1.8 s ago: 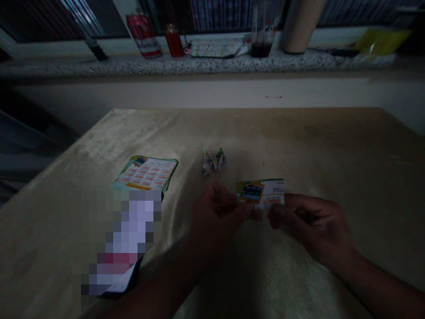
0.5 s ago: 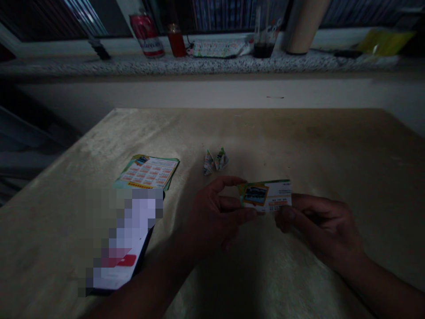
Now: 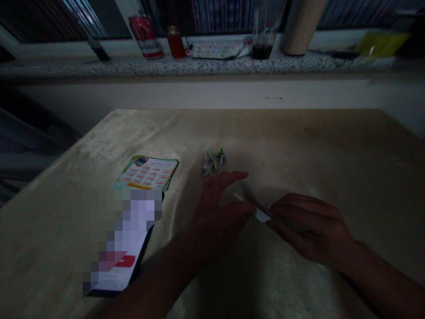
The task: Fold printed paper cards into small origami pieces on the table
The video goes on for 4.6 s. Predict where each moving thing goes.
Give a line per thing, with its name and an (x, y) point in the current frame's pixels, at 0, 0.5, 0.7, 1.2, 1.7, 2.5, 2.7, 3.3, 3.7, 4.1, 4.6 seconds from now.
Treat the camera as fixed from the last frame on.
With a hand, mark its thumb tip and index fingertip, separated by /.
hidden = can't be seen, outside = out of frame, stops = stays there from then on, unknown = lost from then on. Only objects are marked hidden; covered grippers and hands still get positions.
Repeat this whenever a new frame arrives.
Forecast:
folded printed paper card: (254, 205) (256, 216) (257, 217) (256, 210) stops
left hand: (244, 209)/(253, 212) (249, 227)/(258, 232) (246, 234)/(257, 234) (254, 231)/(259, 229) (247, 218)/(245, 221) (248, 218)/(245, 221) (249, 218)/(245, 221) (250, 221)/(254, 211) (261, 226)/(249, 207) (247, 224)/(247, 216) (230, 225)/(245, 218)
right hand: (274, 222)/(266, 221) (266, 216)/(264, 211) (268, 220)/(262, 213) (270, 222)/(261, 212) (271, 221)/(261, 211) (270, 220)/(261, 210) (269, 221)/(259, 210) (269, 225)/(249, 215) (270, 224)/(249, 216) (264, 226)/(250, 216) (269, 223)/(252, 215)

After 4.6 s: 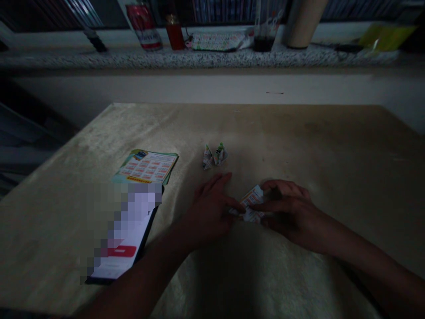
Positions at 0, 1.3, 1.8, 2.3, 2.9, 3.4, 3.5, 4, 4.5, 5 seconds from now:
folded printed paper card: (252, 204) (246, 202) (255, 213) (260, 219) (249, 216) stops
left hand: (229, 218)/(244, 211) (252, 205)/(246, 192) (256, 213)/(249, 211) (256, 215)/(257, 213) (243, 227)/(246, 219) (244, 230)/(245, 226) (244, 228)/(242, 228) (239, 225)/(241, 226) (242, 215)/(237, 216) (248, 217)/(234, 216)
right hand: (267, 217)/(251, 209) (268, 216)/(263, 210) (269, 208)/(267, 207) (267, 207)/(267, 215) (257, 226)/(248, 219) (259, 231)/(246, 222) (260, 227)/(248, 223) (264, 229)/(258, 228) (262, 215)/(264, 219) (258, 216)/(266, 221)

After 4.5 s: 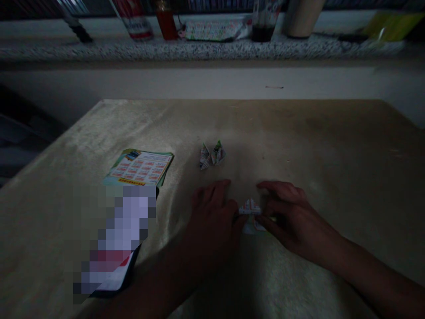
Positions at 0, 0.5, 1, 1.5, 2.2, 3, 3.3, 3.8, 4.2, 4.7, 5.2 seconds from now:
folded printed paper card: (250, 215) (251, 214) (252, 218) (258, 215) (259, 216) (259, 217) (258, 216) (257, 217) (258, 217) (256, 216) (251, 208)
left hand: (242, 217)/(236, 218) (249, 219)/(233, 218) (226, 218)/(222, 215) (252, 240)/(265, 226) (249, 241)/(264, 222) (248, 243)/(264, 226) (246, 241)/(264, 226) (248, 245)/(267, 227) (248, 243)/(270, 228) (257, 252)/(270, 229) (246, 229)/(258, 223)
right hand: (263, 217)/(265, 221) (258, 217)/(267, 222) (274, 218)/(279, 218) (268, 219)/(264, 204) (255, 203)/(257, 197) (258, 203)/(255, 196) (266, 208)/(258, 199) (266, 212)/(257, 202) (275, 220)/(259, 203) (268, 207)/(261, 196) (263, 218)/(270, 226)

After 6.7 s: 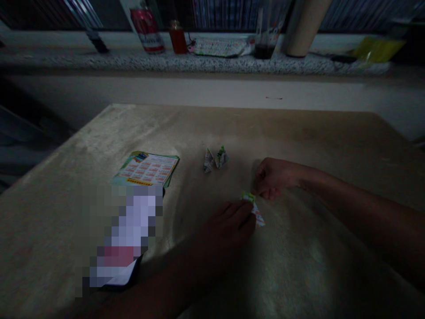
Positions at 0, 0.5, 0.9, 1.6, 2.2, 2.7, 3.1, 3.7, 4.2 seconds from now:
folded printed paper card: (254, 210) (254, 211) (254, 213) (258, 209) (275, 223) (278, 234) (285, 236) (285, 236) (276, 221)
left hand: (245, 233)/(259, 222) (243, 231)/(259, 222) (246, 225)/(257, 218) (252, 213)/(260, 215) (261, 208)/(257, 209) (256, 207)/(255, 221) (257, 219)/(254, 230) (259, 223)/(253, 238) (252, 211)/(244, 230)
right hand: (251, 197)/(260, 196) (246, 193)/(261, 190) (261, 215)/(255, 210) (276, 212)/(271, 210) (266, 213)/(267, 221) (269, 230)/(275, 237) (271, 227)/(277, 239) (271, 231)/(274, 239) (270, 220)/(265, 218)

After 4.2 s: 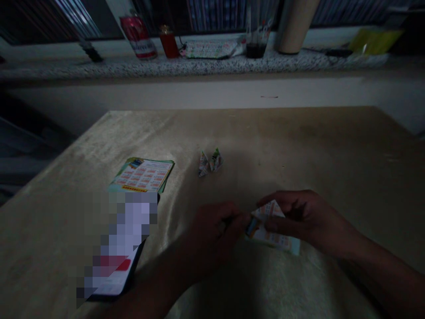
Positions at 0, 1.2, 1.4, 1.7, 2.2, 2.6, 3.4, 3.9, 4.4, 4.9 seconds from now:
folded printed paper card: (271, 226) (241, 209) (245, 214) (239, 210) (243, 205) (246, 205) (250, 213) (249, 213) stops
left hand: (246, 216)/(238, 236) (256, 219)/(248, 219) (259, 223)/(248, 220) (255, 219)/(248, 215) (258, 220)/(249, 205) (263, 225)/(254, 207) (228, 229)/(234, 214) (233, 226)/(237, 226) (231, 226)/(239, 223) (234, 212)/(236, 212)
right hand: (263, 225)/(259, 222) (264, 228)/(255, 233) (262, 228)/(254, 235) (262, 231)/(260, 243) (258, 225)/(261, 237) (263, 230)/(277, 248) (267, 218)/(270, 225) (264, 229)/(261, 231) (264, 225)/(257, 225) (263, 215)/(264, 223)

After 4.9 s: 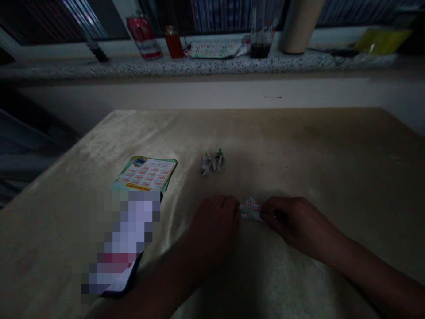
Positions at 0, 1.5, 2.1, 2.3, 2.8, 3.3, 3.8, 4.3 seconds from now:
folded printed paper card: (250, 210) (255, 207) (256, 209) (256, 208) (252, 208) (258, 211) (266, 204) (272, 203)
left hand: (236, 212)/(239, 211) (239, 212)/(246, 207) (253, 220)/(256, 206) (254, 221)/(248, 207) (251, 223)/(241, 206) (256, 224)/(246, 204) (253, 221)/(242, 196) (246, 214)/(231, 213)
right hand: (266, 215)/(267, 223) (266, 209)/(268, 197) (258, 218)/(261, 191) (258, 219)/(263, 185) (271, 211)/(273, 167) (259, 224)/(267, 175) (263, 214)/(270, 179) (266, 212)/(275, 184)

